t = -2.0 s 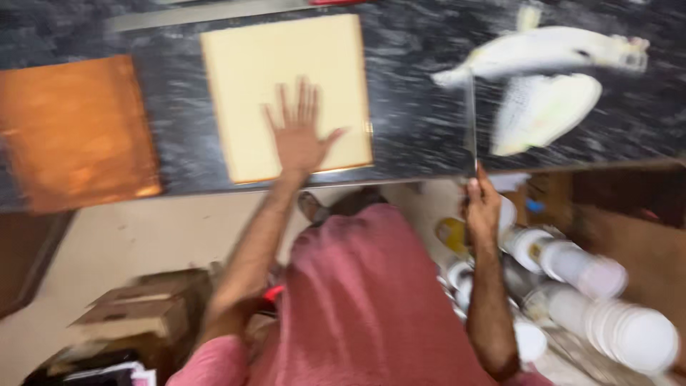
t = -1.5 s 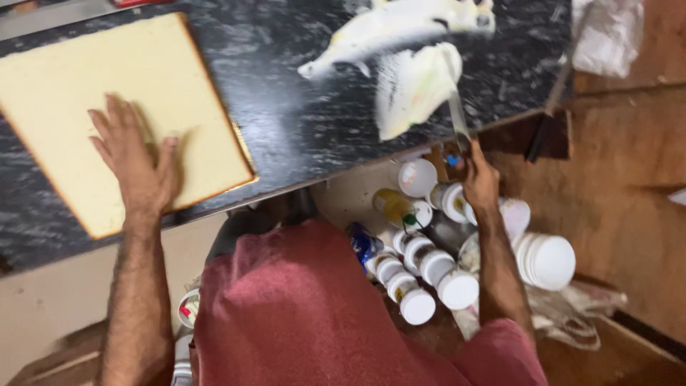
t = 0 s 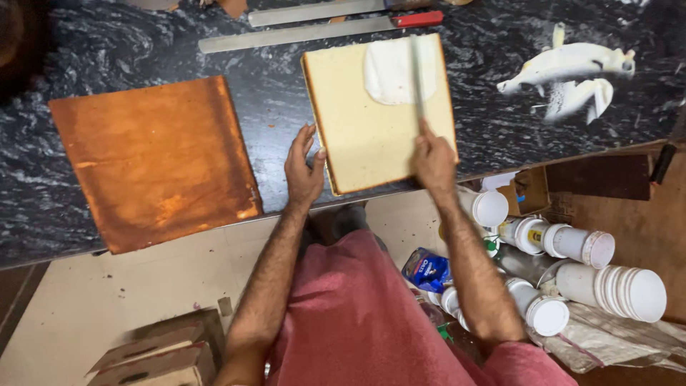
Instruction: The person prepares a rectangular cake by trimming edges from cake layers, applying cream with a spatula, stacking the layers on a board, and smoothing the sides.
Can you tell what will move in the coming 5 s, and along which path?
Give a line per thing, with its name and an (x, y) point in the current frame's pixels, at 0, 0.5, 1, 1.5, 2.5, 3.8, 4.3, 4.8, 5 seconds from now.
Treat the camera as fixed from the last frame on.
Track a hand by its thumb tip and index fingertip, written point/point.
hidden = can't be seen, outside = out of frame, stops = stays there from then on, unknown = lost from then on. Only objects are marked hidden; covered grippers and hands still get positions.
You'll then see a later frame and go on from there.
blue-handled icing spatula: (420, 113) (374, 140) (443, 118) (441, 133) (513, 123) (553, 161) (465, 145) (404, 141) (385, 167)
pale cake layer on gold board: (381, 113) (414, 104) stops
left hand: (322, 148)/(306, 126) (312, 141)/(303, 120) (323, 145)/(308, 123) (281, 146)/(266, 131) (306, 128)/(283, 114) (302, 135)/(284, 123) (335, 128)/(314, 110) (308, 126)/(297, 107) (298, 125)/(294, 105)
right hand: (422, 136)/(428, 117) (391, 176)/(389, 153) (451, 145)/(452, 129) (454, 185)/(461, 157) (510, 148)/(524, 132) (557, 184)/(569, 168) (471, 177)/(472, 154) (417, 177)/(415, 154) (409, 207)/(403, 184)

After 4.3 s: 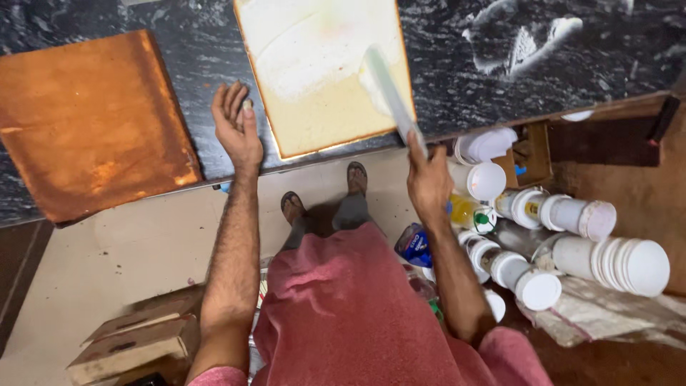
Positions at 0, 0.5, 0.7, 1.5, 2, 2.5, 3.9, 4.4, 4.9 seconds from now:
blue-handled icing spatula: (405, 120) (325, 119) (304, 150) (370, 196) (320, 160) (408, 70) (379, 123) (332, 81) (379, 150)
left hand: (246, 105)/(223, 85) (217, 104)/(212, 82) (207, 103)/(210, 80) (255, 96)/(234, 76) (234, 106)/(219, 82) (233, 100)/(212, 79) (230, 107)/(209, 84) (234, 108)/(215, 86) (236, 109)/(214, 85)
right hand: (415, 157)/(412, 130) (348, 158)/(345, 132) (338, 192)/(330, 166) (393, 233)/(387, 211) (350, 199)/(344, 176) (425, 119)/(422, 94) (405, 167)/(396, 143) (349, 110)/(346, 85) (418, 198)/(406, 181)

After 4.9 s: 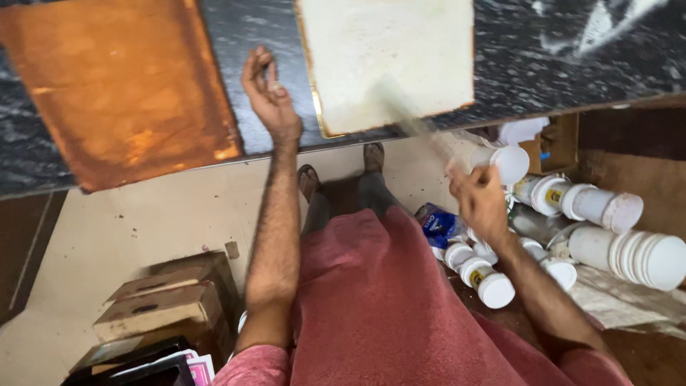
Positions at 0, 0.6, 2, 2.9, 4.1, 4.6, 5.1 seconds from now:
blue-handled icing spatula: (427, 134) (494, 51) (484, 8) (530, 22) stops
brown-crusted cake layer: (120, 86) (120, 86) (120, 86) (112, 115) (331, 33) (345, 15) (336, 20)
left hand: (277, 81)/(252, 53) (261, 70)/(239, 52) (268, 51)/(255, 40) (168, 102)/(148, 98) (256, 90)/(248, 64) (293, 61)/(276, 41) (294, 105)/(259, 89)
right hand: (457, 185)/(447, 167) (498, 91)/(491, 69) (500, 50)/(497, 25) (448, 99)/(456, 74) (402, 51)/(403, 10) (417, 26)/outside (420, 58)/(440, 20)

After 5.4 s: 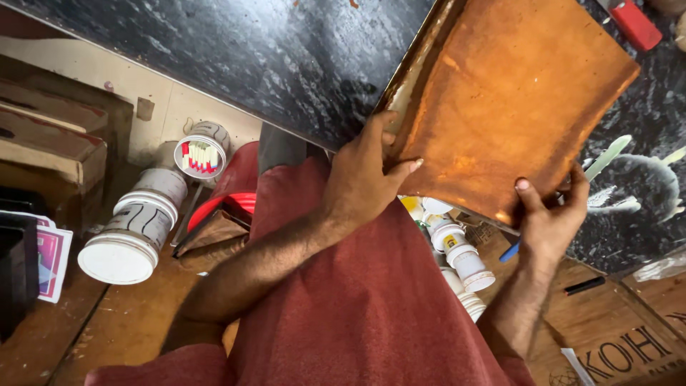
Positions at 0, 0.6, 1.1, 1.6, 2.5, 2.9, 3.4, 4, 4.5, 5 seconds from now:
brown-crusted cake layer: (512, 107) (517, 107) (516, 106) (514, 113) (428, 92) (457, 99) (492, 94) (493, 76) (477, 115) (400, 96)
left hand: (416, 163)/(393, 114) (433, 101)/(413, 32) (449, 75)/(434, 16) (391, 169)/(370, 99) (347, 130)/(347, 104) (380, 120)/(337, 74) (384, 140)/(371, 45) (416, 54)/outside (406, 133)/(357, 95) (333, 151)/(272, 143)
right hand: (520, 186)/(567, 165) (476, 105)/(541, 54) (453, 103)/(511, 44) (390, 124)/(460, 64) (469, 189)/(474, 167) (506, 168)/(542, 134) (511, 116)/(583, 42) (416, 101)/(462, 20) (603, 111)/(615, 53) (530, 121)/(557, 89)

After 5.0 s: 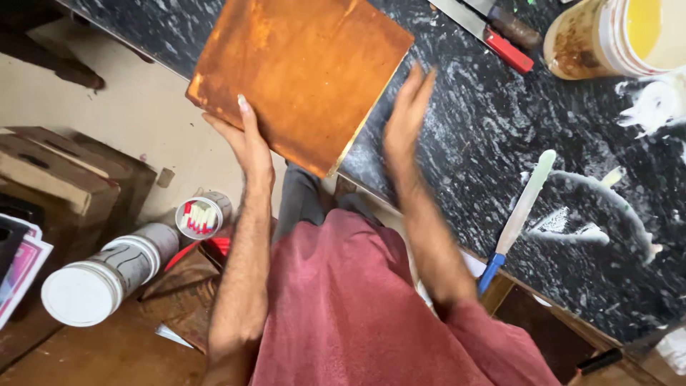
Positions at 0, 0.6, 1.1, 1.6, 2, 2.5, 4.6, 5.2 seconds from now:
pale cake layer on gold board: hidden hidden hidden (238, 3) hidden hidden hidden (233, 123)
brown-crusted cake layer: (300, 70) (270, 27) (295, 32) (294, 32) (271, 14) outside (309, 54) (288, 64)
left hand: (244, 105)/(205, 109) outside (212, 8)/outside (234, 17)/outside (250, 15)/outside (282, 29)/outside unknown
right hand: (405, 86)/(427, 68) (366, 80)/(375, 63) (304, 34)/outside outside (252, 5)/outside (248, 5)/outside (364, 57)/(383, 32) (263, 98)/(250, 89)

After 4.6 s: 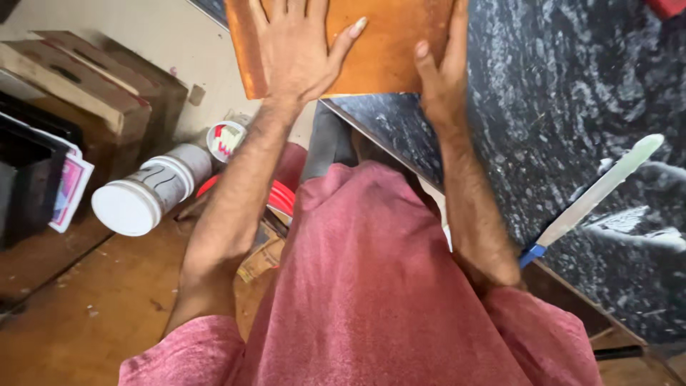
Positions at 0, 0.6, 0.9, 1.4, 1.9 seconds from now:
pale cake layer on gold board: hidden (250, 111) (282, 91) (213, 86) hidden
brown-crusted cake layer: (348, 21) (319, 46) (341, 17) (249, 4) outside
right hand: (420, 37)/outside (286, 83)/(270, 70) (303, 120)/(289, 108) (453, 201)/(462, 159) (668, 33)/outside

